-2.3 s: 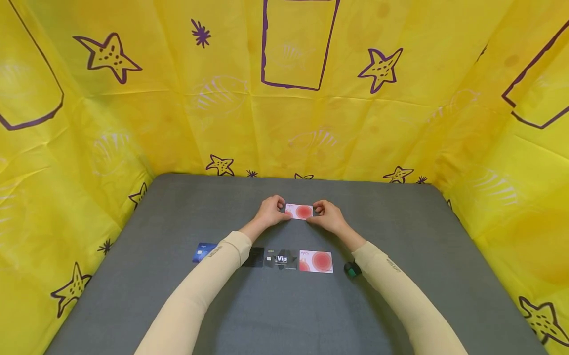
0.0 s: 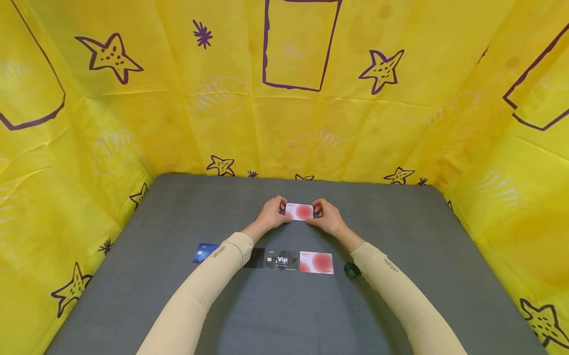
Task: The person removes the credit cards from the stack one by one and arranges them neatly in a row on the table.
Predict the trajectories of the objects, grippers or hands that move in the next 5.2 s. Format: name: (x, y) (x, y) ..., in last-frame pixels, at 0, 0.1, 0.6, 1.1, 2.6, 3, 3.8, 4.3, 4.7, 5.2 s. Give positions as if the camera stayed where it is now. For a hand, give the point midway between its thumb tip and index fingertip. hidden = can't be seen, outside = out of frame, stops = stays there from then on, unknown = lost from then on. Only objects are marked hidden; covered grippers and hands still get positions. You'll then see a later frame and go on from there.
pink and white card with red circle: (300, 211) (300, 211) (300, 211) (300, 211) (304, 220) (305, 225) (309, 237) (313, 246) (316, 252) (319, 257)
left hand: (285, 212) (286, 212) (286, 212) (286, 211) (290, 220) (291, 226) (294, 238) (297, 248) (300, 254) (303, 261)
right hand: (307, 215) (307, 214) (306, 214) (306, 214) (312, 223) (314, 229) (319, 241) (322, 250) (325, 256) (329, 262)

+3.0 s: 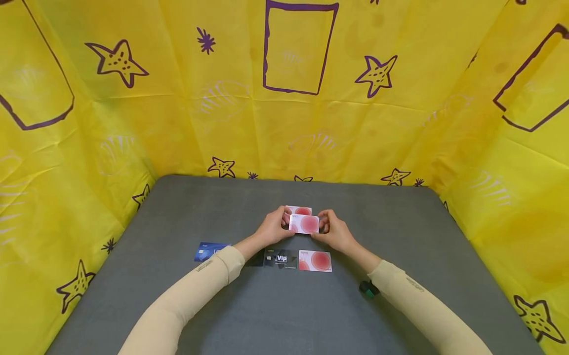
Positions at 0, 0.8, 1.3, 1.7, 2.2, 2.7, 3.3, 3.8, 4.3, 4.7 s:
pink and white card with red circle: (304, 224) (308, 235) (312, 243) (314, 250) (317, 255) (324, 256) (339, 257) (346, 258) stops
left hand: (290, 225) (293, 236) (296, 246) (298, 252) (302, 259) (309, 260) (323, 260) (331, 262) stops
right hand: (313, 228) (317, 240) (321, 248) (323, 254) (327, 259) (334, 262) (349, 263) (357, 263) stops

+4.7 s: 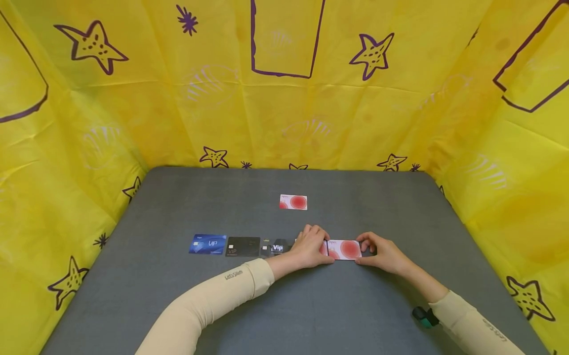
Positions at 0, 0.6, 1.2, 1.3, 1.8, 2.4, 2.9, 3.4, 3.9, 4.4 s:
left hand: (329, 253) (328, 253) (327, 252) (325, 251) (318, 246) (305, 243) (292, 233) (284, 226) (281, 216) (279, 207)
right hand: (355, 254) (354, 254) (344, 248) (342, 248) (328, 244) (313, 237) (303, 229) (302, 223) (302, 215) (303, 208)

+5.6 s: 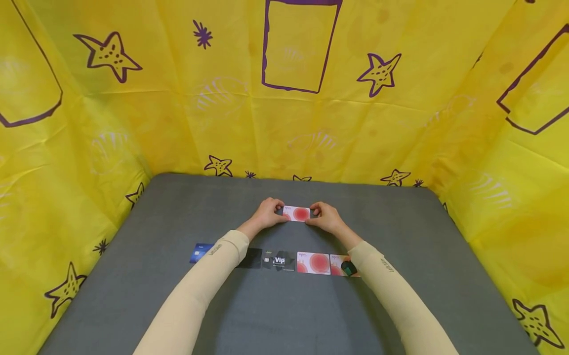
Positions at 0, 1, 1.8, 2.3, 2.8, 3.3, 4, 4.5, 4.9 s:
pink and white card with red circle: (297, 214) (297, 213) (296, 214) (296, 218) (297, 223) (299, 231) (300, 242) (301, 250) (301, 255)
left hand: (283, 214) (282, 212) (282, 214) (281, 219) (282, 224) (283, 231) (284, 243) (284, 251) (283, 259)
right hand: (306, 216) (305, 215) (305, 216) (305, 221) (306, 226) (309, 234) (311, 246) (312, 254) (312, 259)

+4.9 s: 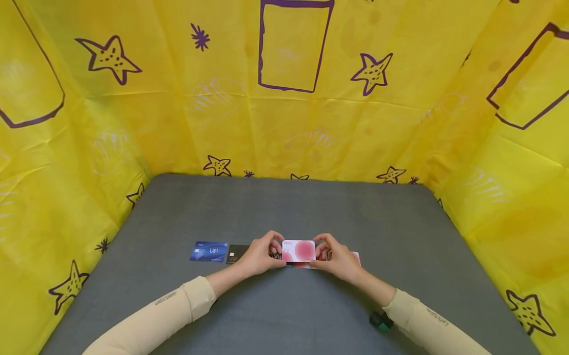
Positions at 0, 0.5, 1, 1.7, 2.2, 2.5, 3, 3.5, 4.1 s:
pink and white card with red circle: (299, 250) (303, 255) (317, 258) (347, 253) (359, 255) (367, 257) (376, 258) stops
left hand: (281, 255) (285, 259) (299, 261) (331, 255) (343, 258) (351, 261) (361, 261) stops
right hand: (309, 254) (313, 259) (328, 263) (358, 259) (370, 259) (378, 261) (388, 261) stops

